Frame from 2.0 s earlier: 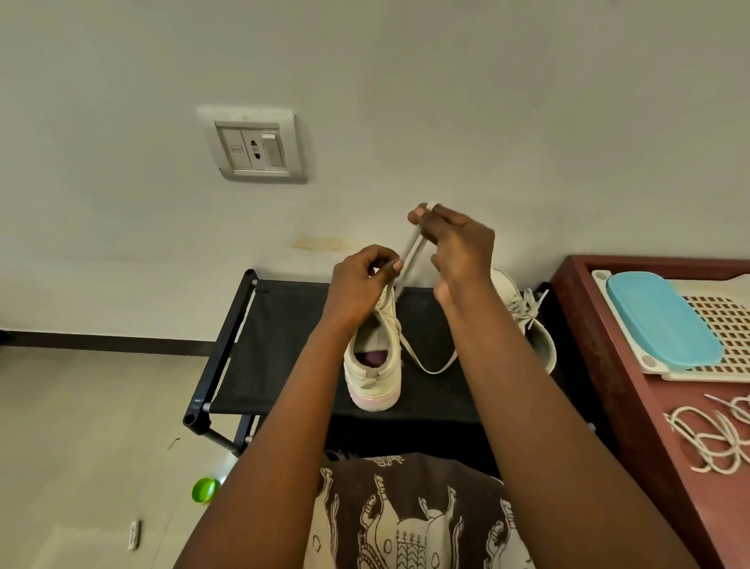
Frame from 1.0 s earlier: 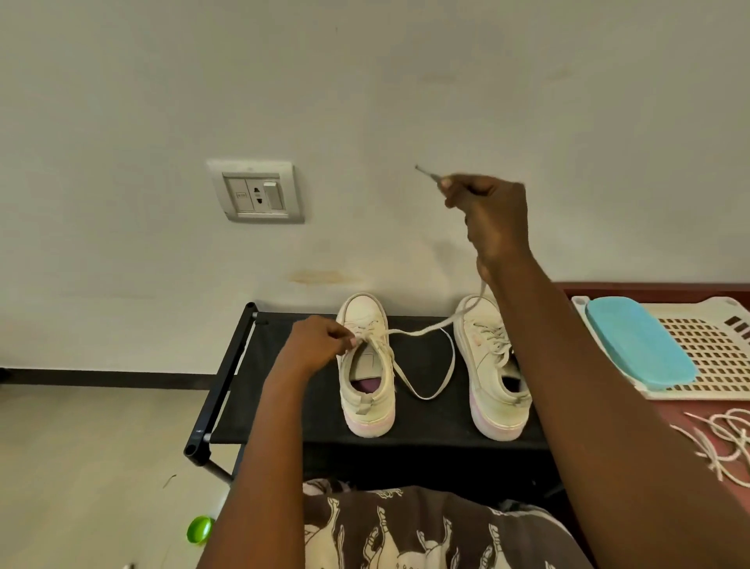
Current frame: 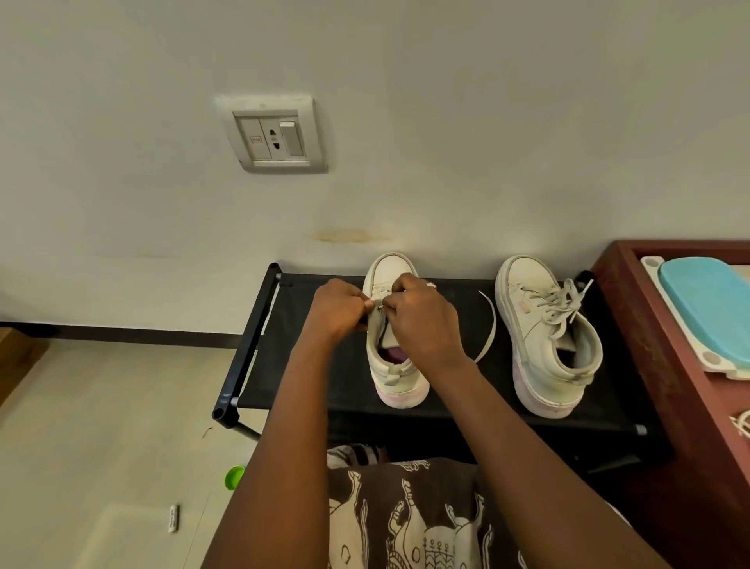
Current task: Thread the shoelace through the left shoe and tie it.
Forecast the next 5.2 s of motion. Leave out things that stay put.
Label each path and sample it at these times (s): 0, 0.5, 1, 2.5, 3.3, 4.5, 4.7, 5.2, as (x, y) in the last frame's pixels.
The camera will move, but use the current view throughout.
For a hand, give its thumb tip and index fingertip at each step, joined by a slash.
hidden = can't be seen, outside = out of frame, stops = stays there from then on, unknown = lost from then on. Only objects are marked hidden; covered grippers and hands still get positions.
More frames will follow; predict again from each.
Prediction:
left hand: (365, 302)/(370, 307) (365, 302)/(372, 311) (370, 297)/(378, 309) (372, 308)/(367, 299) (327, 291)/(328, 284) (344, 301)/(341, 301) (375, 301)/(368, 323) (377, 303)/(383, 307)
right hand: (387, 291)/(383, 288) (381, 331)/(386, 322) (384, 310)/(386, 309) (402, 318)/(437, 300) (401, 297)/(414, 308) (429, 294)/(420, 301) (404, 301)/(402, 303) (413, 300)/(411, 306)

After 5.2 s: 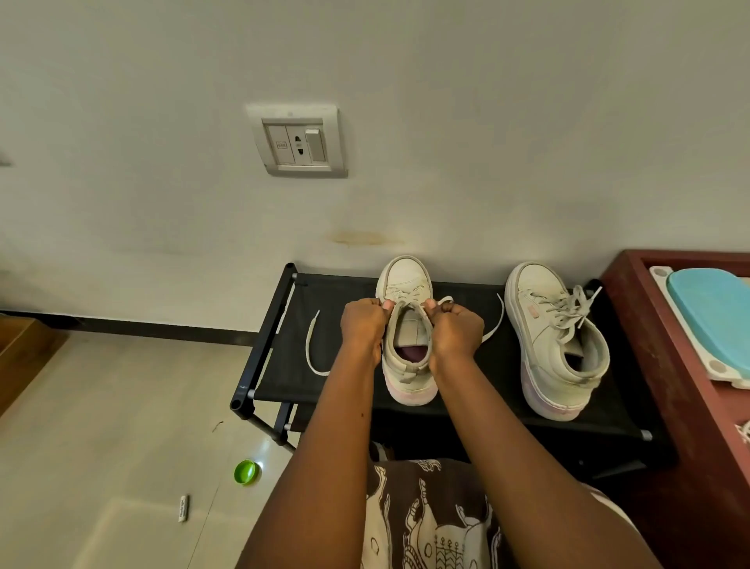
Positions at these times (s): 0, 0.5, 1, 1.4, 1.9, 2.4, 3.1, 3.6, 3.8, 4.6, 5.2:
flat white shoelace: (407, 299) (408, 297) (393, 245) (404, 192) (420, 185) (405, 187) (406, 295) (414, 297) stops
left hand: (390, 303)/(396, 308) (383, 285)/(389, 286) (381, 157)/(394, 154) (414, 0)/outside outside (454, 18)/(460, 24) (368, 286)/(362, 301) (402, 287)/(398, 287) (410, 289)/(407, 284) (414, 287)/(407, 272) (411, 298)/(405, 281)
right hand: (426, 302)/(425, 307) (426, 284)/(432, 277) (447, 133)/(451, 124) outside outside outside (465, 268)/(471, 291) (419, 283)/(418, 287) (405, 264)/(405, 261) (410, 290)/(419, 282) (419, 292)/(407, 304)

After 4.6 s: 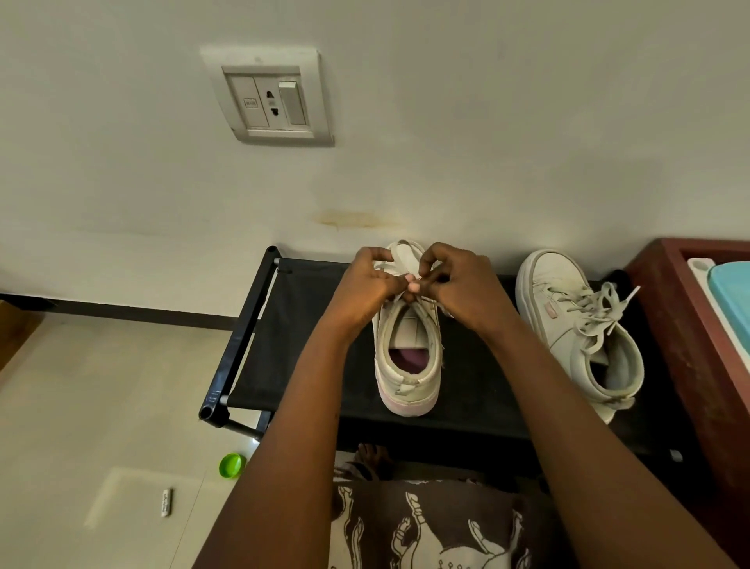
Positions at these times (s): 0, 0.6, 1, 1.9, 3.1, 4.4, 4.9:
flat white shoelace: (411, 285) (410, 290) (413, 290) (392, 284) (409, 298) (408, 303) (411, 295)
left hand: (412, 281)/(405, 264) (409, 295)/(402, 276) (419, 298)/(413, 295) (272, 230)/(282, 254) (379, 307)/(388, 306) (382, 288)/(386, 304) (398, 262)/(411, 270)
right hand: (408, 284)/(418, 276) (417, 287)/(404, 301) (414, 285)/(403, 297) (417, 283)/(401, 292) (454, 298)/(446, 295) (436, 307)/(439, 319) (432, 274)/(424, 266)

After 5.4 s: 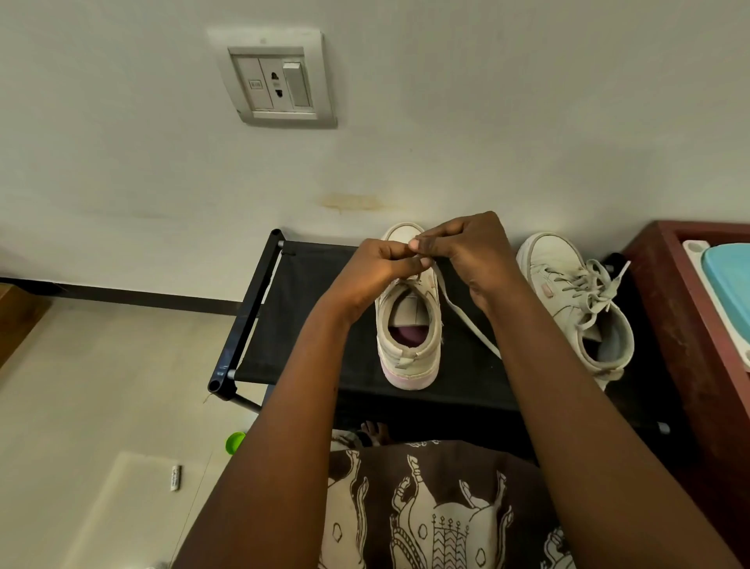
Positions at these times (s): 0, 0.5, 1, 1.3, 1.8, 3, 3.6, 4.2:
left hand: (428, 266)/(435, 263) (411, 258)/(417, 271) (406, 253)/(414, 265) (403, 257)/(410, 271) (410, 268)/(413, 262) (420, 259)/(425, 251) (399, 282)/(406, 298) (384, 260)/(399, 236)
right hand: (411, 245)/(413, 237) (416, 260)/(418, 250) (430, 251)/(423, 255) (412, 252)/(418, 252) (421, 252)/(414, 248) (419, 278)/(409, 266) (441, 262)/(430, 262) (438, 261)/(439, 257)

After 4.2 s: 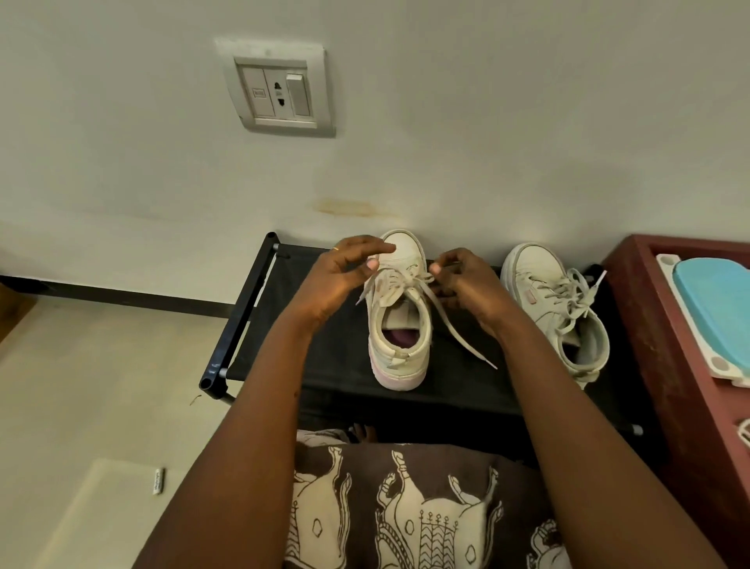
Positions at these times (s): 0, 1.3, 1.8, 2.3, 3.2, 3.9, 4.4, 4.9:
left hand: (378, 264)/(393, 241) (394, 250)/(406, 252) (407, 251)/(409, 259) (406, 263)/(410, 270) (399, 255)/(406, 261) (400, 257)/(403, 262) (406, 264)/(404, 263) (396, 270)/(404, 268)
right hand: (429, 266)/(430, 262) (419, 259)/(411, 242) (412, 259)/(426, 247) (411, 251)/(413, 243) (405, 261)/(406, 255) (412, 255)/(409, 253) (408, 261)/(406, 257) (417, 268)/(402, 275)

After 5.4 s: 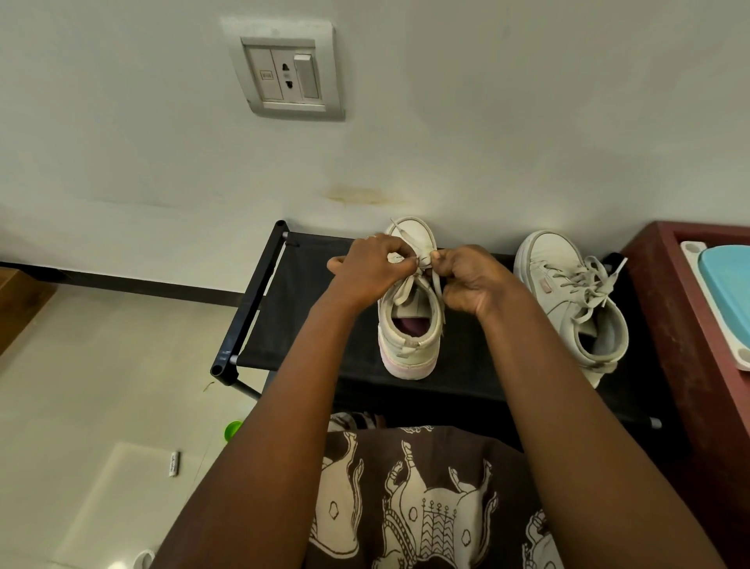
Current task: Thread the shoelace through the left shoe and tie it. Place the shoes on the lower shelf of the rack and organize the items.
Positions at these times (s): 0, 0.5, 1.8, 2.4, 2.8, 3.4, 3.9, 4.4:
white sneaker with pink sole: (410, 300) (410, 300) (410, 300) (409, 283) (409, 288) (475, 309) outside (377, 544)
white sneaker with pink sole: (573, 305) (573, 305) (573, 305) (579, 304) (570, 300) (612, 340) outside outside
flat white shoelace: (420, 265) (413, 265) (414, 271) (442, 278) stops
left hand: (416, 256)/(418, 259) (402, 260)/(417, 248) (381, 258)/(392, 260) (441, 301)/(418, 289) (433, 343)/(420, 340) (516, 404)/(501, 405) outside outside
right hand: (427, 265)/(414, 260) (425, 264)/(411, 258) (438, 274)/(437, 272) (565, 316)/(584, 296) (553, 350)/(571, 353) (576, 402)/(596, 402) outside outside/(490, 530)

